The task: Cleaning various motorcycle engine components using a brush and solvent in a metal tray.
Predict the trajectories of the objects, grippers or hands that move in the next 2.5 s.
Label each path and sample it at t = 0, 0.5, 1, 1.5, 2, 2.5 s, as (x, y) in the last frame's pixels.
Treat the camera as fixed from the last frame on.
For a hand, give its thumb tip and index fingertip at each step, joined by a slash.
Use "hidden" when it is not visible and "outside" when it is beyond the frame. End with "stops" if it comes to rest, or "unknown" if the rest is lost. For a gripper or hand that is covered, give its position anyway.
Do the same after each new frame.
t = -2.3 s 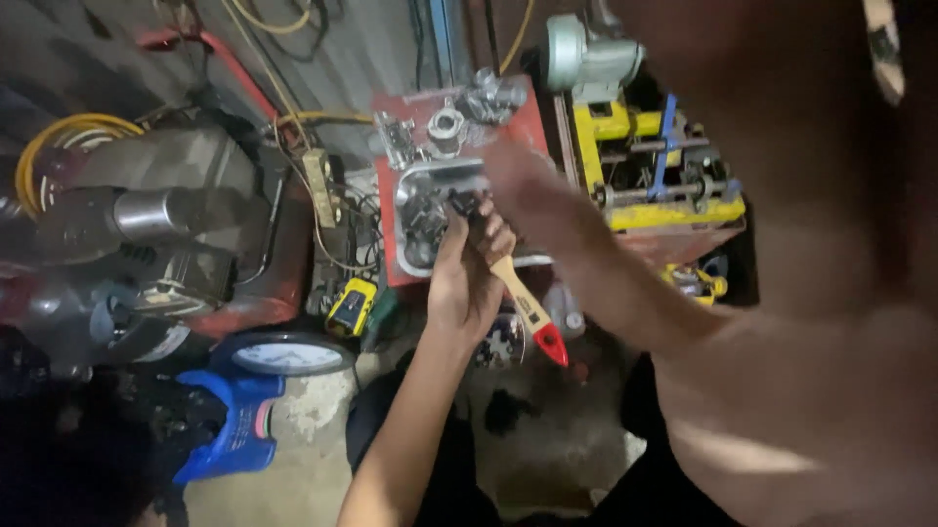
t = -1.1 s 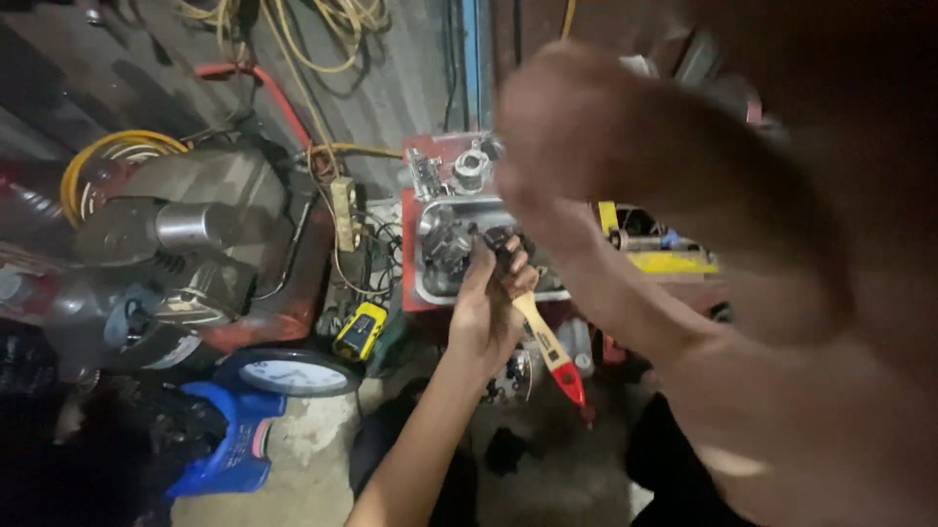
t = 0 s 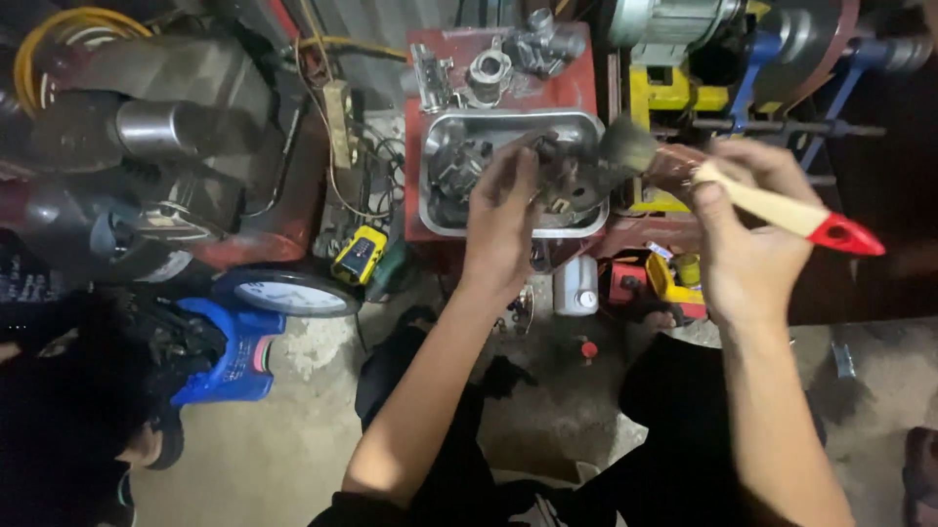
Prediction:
wooden paintbrush with red tip: (737, 193) (730, 218) (761, 219) (768, 203) (744, 212) (734, 212)
dark roller weight: (545, 151) (564, 169) (583, 188) (585, 184) (586, 199) hidden
left hand: (532, 160)/(546, 145) (571, 187)/(583, 168) (576, 194)/(578, 173) (569, 198)/(582, 176) (569, 193)/(593, 194) (573, 195)/(584, 182)
right hand: (689, 184)/(710, 154) (686, 189)/(711, 184) (700, 191)/(733, 185) (711, 184)/(750, 177) (684, 191)/(718, 184) (689, 195)/(715, 189)

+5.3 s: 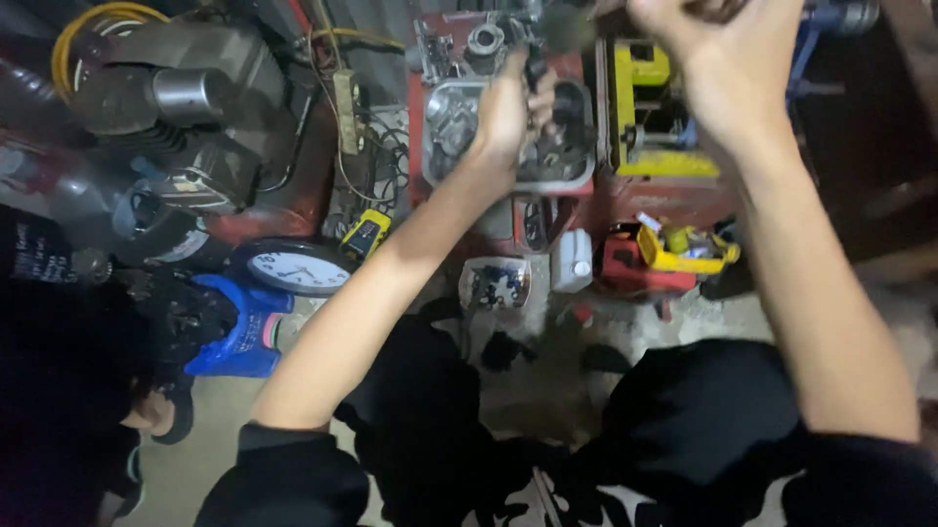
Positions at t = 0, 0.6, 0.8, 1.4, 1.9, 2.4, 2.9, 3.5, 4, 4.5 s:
wooden paintbrush with red tip: (623, 7) (690, 15) (673, 31) (675, 36) (674, 56) (711, 35) (698, 43) (719, 31) (678, 59) (681, 66)
dark roller weight: (535, 70) (537, 101) (544, 93) (537, 90) (541, 89) (546, 89) (555, 94) (564, 96) (560, 96) hidden
left hand: (518, 57)/(551, 97) (530, 81)/(553, 100) (530, 74)/(557, 83) (528, 97)/(532, 83) (533, 87)/(552, 78) (535, 75)/(554, 90) (546, 77)/(567, 104) (567, 110)/(537, 46) (565, 107)/(523, 36) (561, 101)/(560, 65)
right hand: (623, 6)/outside (626, 22)/(653, 14) (627, 32)/(683, 0) (618, 36)/(643, 30) (622, 61)/(645, 41) (641, 47)/(674, 34) (635, 47)/(657, 35) (655, 33)/(688, 26) (629, 56)/(644, 44) (625, 64)/(648, 49)

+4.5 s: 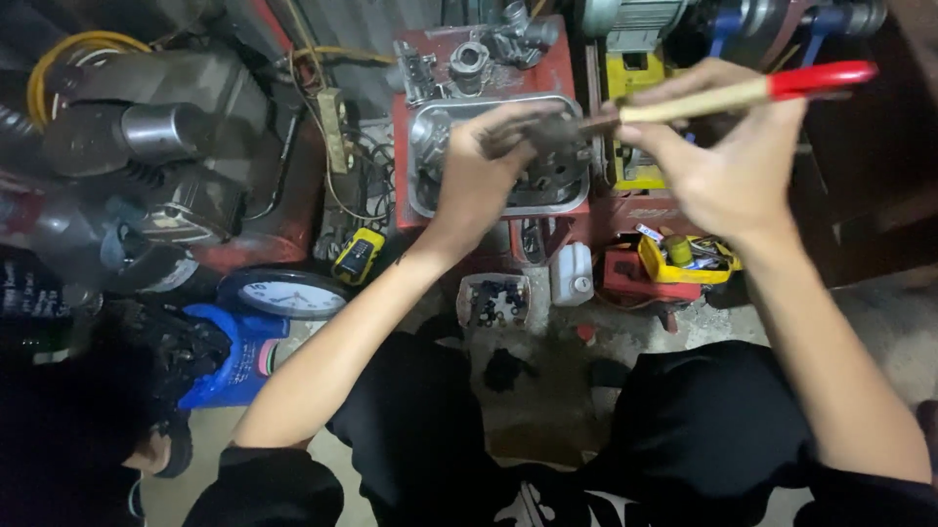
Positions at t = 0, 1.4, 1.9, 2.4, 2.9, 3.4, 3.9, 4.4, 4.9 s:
wooden paintbrush with red tip: (686, 107) (847, 214) (795, 244) (696, 100) (651, 144) (666, 140) (670, 138) (665, 138) (646, 143)
dark roller weight: hidden (569, 237) (552, 202) (537, 172) (526, 176) (514, 181) (525, 183) stops
left hand: (553, 140)/(550, 101) (554, 218)/(568, 208) (541, 180)/(548, 156) (524, 156)/(532, 159) (507, 169)/(516, 165) (493, 171)/(506, 164) (510, 170)/(516, 162) (514, 170)/(526, 172) (512, 169)/(525, 173)
right hand: (623, 105)/(648, 88) (748, 195)/(810, 198) (683, 225)/(726, 211) (644, 107)/(696, 78) (622, 148)/(656, 128) (610, 147)/(645, 130) (618, 138)/(662, 123) (619, 133)/(662, 116) (606, 145)/(639, 127)

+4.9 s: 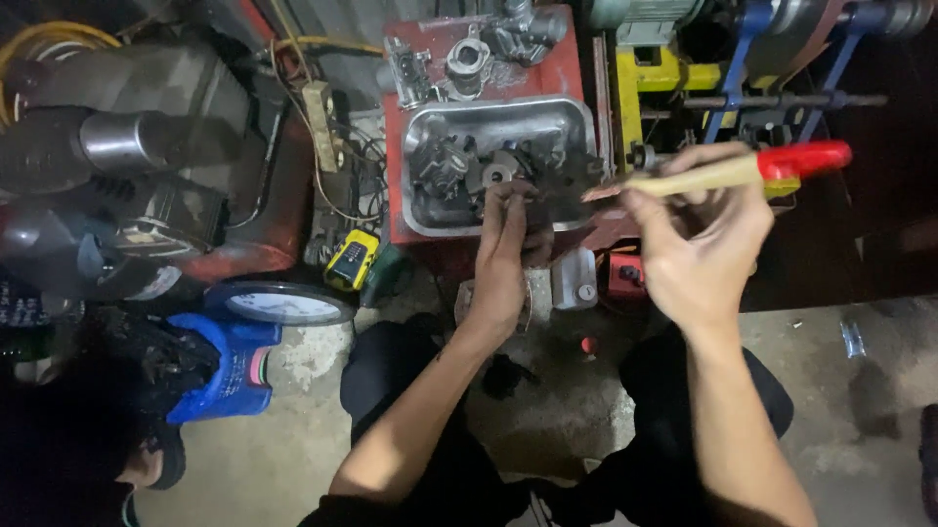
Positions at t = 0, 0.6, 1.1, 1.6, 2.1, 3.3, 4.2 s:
wooden paintbrush with red tip: (679, 183) (703, 176) (675, 188) (683, 195) (731, 176) (753, 181) (653, 207)
dark roller weight: (536, 217) (541, 218) (537, 204) (533, 192) (530, 181) (496, 207) hidden
left hand: (520, 201)/(533, 202) (522, 206)/(537, 199) (518, 203)/(534, 197) (522, 202)/(536, 197) (551, 188)/(545, 171) (507, 219)/(487, 242) (519, 310)/(529, 300)
right hand: (631, 181)/(672, 165) (645, 171)/(696, 159) (632, 188)/(667, 176) (642, 198)/(666, 182) (672, 169)/(732, 164) (687, 180)/(742, 171) (606, 214)/(638, 196)

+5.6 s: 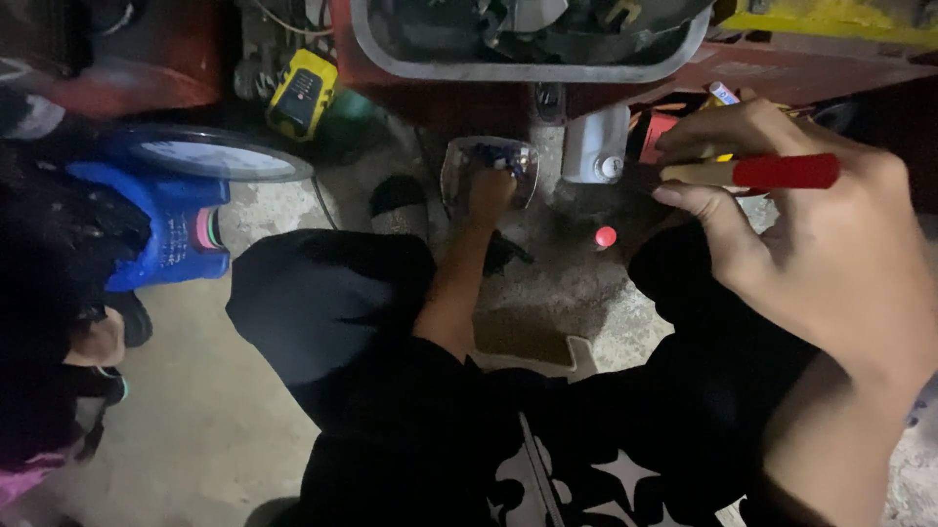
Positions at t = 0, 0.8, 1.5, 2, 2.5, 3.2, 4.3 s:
wooden paintbrush with red tip: (711, 174) (757, 155) outside outside hidden hidden outside
yellow roller weight: hidden hidden (631, 146) (647, 200) (672, 284) (788, 248) (593, 70)
left hand: (504, 184)/(504, 193) (511, 197)/(509, 194) (625, 173)/(641, 150) (636, 291)/(673, 207) (626, 320)/(681, 259) (753, 310)/(779, 194) (574, 110)/(574, 34)
right hand: (663, 179)/(675, 153) (703, 173)/(718, 138) outside unknown

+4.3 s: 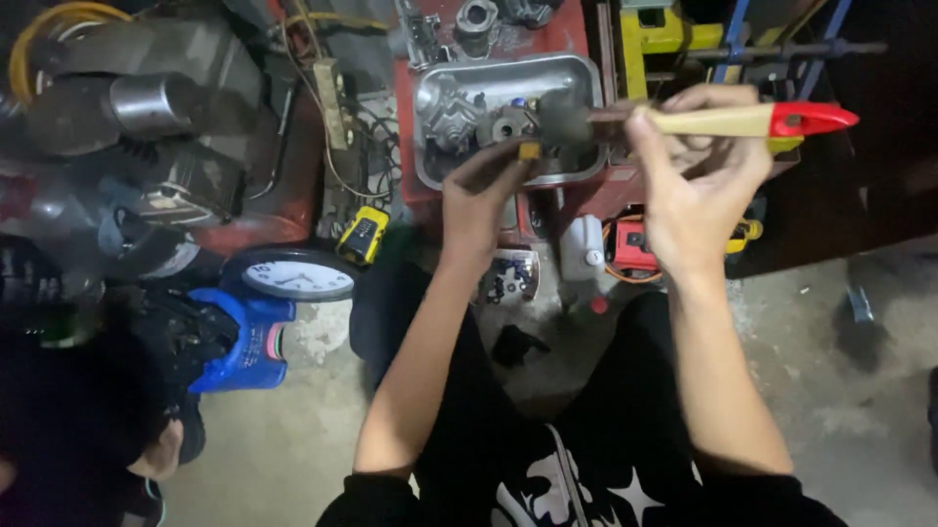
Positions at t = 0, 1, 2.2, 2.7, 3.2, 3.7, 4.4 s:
wooden paintbrush with red tip: (689, 122) (685, 132) (691, 130) (689, 127) (678, 148) (700, 164) (699, 145)
yellow roller weight: (529, 149) (551, 169) (546, 168) (556, 180) stops
left hand: (524, 165)/(519, 138) (537, 179)/(547, 162) (534, 183)/(552, 174) (542, 187)/(555, 181) (543, 187)/(553, 183) (542, 186)/(552, 187) (542, 191)/(553, 179)
right hand: (628, 113)/(668, 101) (640, 133)/(673, 120) (642, 128)/(667, 125) (651, 127)/(679, 122) (639, 147)/(664, 143) (659, 153)/(656, 151) (655, 142)/(680, 139)

